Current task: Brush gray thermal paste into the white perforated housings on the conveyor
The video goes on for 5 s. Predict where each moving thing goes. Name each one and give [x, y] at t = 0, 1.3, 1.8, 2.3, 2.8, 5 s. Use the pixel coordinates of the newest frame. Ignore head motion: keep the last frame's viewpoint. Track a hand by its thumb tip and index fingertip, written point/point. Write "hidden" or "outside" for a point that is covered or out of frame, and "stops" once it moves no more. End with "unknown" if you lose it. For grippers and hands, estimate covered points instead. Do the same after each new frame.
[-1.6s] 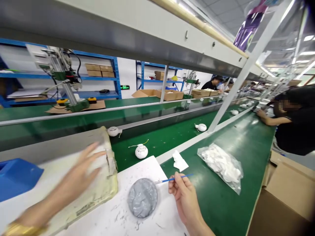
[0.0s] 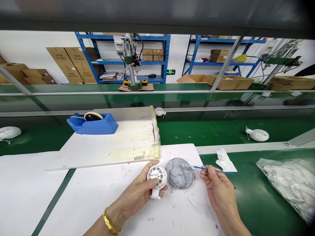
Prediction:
thin blue brush: [212, 170] [204, 183] [205, 188] [208, 183] [210, 175] [221, 173]
white perforated housing: [157, 178] [161, 180] [159, 180] [157, 180] [151, 179] [12, 123]
left hand: [158, 177]/[157, 163] [172, 189]/[167, 167] [171, 189]/[167, 167] [170, 186]/[166, 167] [160, 170]/[159, 166] [85, 126]/[78, 119]
right hand: [209, 166]/[207, 167] [202, 179]/[200, 181] [196, 186]/[193, 186] [204, 178]/[202, 180] [210, 169]/[209, 174] [219, 170]/[216, 170]

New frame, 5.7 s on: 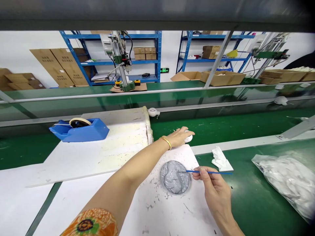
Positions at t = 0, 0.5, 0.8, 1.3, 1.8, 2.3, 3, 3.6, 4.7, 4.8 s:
thin blue brush: [207, 172] [202, 172] [206, 174] [210, 175] [208, 175] [208, 173] [211, 166] [214, 178] [226, 210] [224, 198]
white perforated housing: [188, 136] [150, 145] [122, 189] [132, 198] [139, 194] [138, 196] [147, 199] [157, 199] [153, 203] [152, 205]
left hand: [183, 142]/[195, 137] [152, 139]/[154, 130] [139, 176]/[140, 160] [147, 175]/[148, 170] [153, 177]/[149, 174] [152, 183]/[148, 176] [162, 201]/[157, 179] [173, 203]/[166, 176] [172, 207]/[164, 177] [172, 208]/[164, 178]
right hand: [203, 170]/[200, 170] [204, 168]/[202, 169] [203, 172]/[203, 172] [208, 172]/[209, 174] [208, 169]/[206, 172] [207, 166]/[206, 172] [214, 158]/[211, 165] [217, 169]/[213, 178] [211, 198]/[213, 203] [215, 191]/[213, 196]

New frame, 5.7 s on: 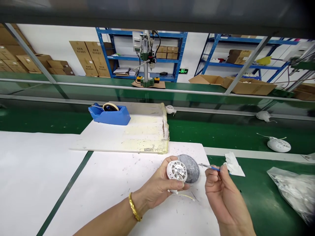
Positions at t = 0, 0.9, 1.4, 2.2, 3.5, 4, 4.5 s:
thin blue brush: [215, 168] [231, 183] [206, 179] [204, 171] hidden hidden [227, 174]
white perforated housing: [177, 172] [178, 170] [190, 176] [188, 171] [35, 139] [55, 110] [55, 110]
left hand: [186, 187]/[178, 161] [184, 184]/[178, 158] [197, 194]/[190, 164] [195, 185]/[185, 159] [63, 130]/[56, 128] [135, 114]/[137, 106] [175, 111]/[175, 106]
right hand: [221, 164]/[218, 167] [225, 181]/[221, 175] [197, 185]/[198, 183] [193, 171]/[193, 172] unknown

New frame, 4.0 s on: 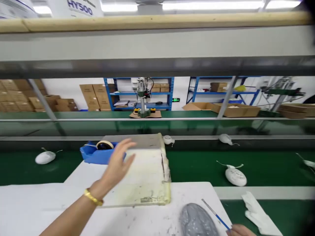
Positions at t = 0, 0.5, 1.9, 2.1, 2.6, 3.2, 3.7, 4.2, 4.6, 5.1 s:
thin blue brush: hidden outside [235, 224] [238, 224] [241, 229] [247, 230] [250, 233] outside outside outside
white perforated housing: [168, 140] [173, 140] [147, 221] [149, 224] [159, 231] outside outside outside outside outside
left hand: [132, 155]/[134, 145] [175, 142]/[174, 137] [149, 219]/[148, 203] [148, 216]/[152, 203] [151, 210]/[159, 205] [168, 229]/[167, 210] [162, 218]/[167, 218] outside/[177, 221] outside/[180, 224] outside/[180, 225]

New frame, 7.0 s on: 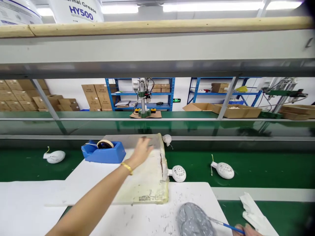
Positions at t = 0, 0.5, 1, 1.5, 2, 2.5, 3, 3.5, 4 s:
thin blue brush: hidden hidden [248, 233] [242, 231] [237, 226] [241, 228] [247, 229] [242, 223] [248, 223]
white perforated housing: [167, 140] [172, 136] [166, 167] [158, 227] [162, 232] [164, 235] [166, 235] [174, 235] outside
left hand: [151, 146]/[151, 140] [176, 136]/[174, 133] [159, 160]/[162, 156] [158, 214]/[159, 206] [157, 213]/[162, 214] [163, 231]/[165, 214] outside/[170, 213] outside/[174, 209] outside/[184, 210]

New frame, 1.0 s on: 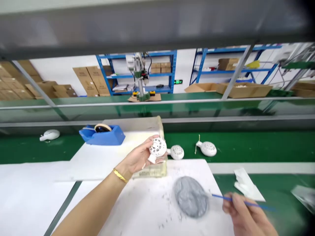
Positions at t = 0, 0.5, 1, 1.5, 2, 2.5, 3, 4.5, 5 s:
thin blue brush: [236, 201] [231, 200] [227, 195] [231, 197] [236, 198] [232, 193] [239, 194] [258, 223] [220, 229]
white perforated housing: [158, 147] [151, 201] [154, 205] [156, 207] [158, 207] [165, 207] [173, 207] [169, 214] [176, 207]
left hand: [155, 141]/[158, 138] [154, 188]/[156, 181] [153, 187]/[158, 188] [159, 201]/[161, 188] [165, 209]/[166, 187] [172, 210]/[169, 184] [184, 215]/[179, 184] [185, 232]/[178, 192] [188, 217]/[179, 183]
right hand: [235, 200]/[232, 200] [222, 197]/[222, 194] [223, 190]/[223, 191] [229, 192]/[230, 196] [231, 190]/[230, 195] [236, 187]/[235, 194] [244, 186]/[241, 193] [268, 216]/[263, 226] [206, 223]/[208, 217]

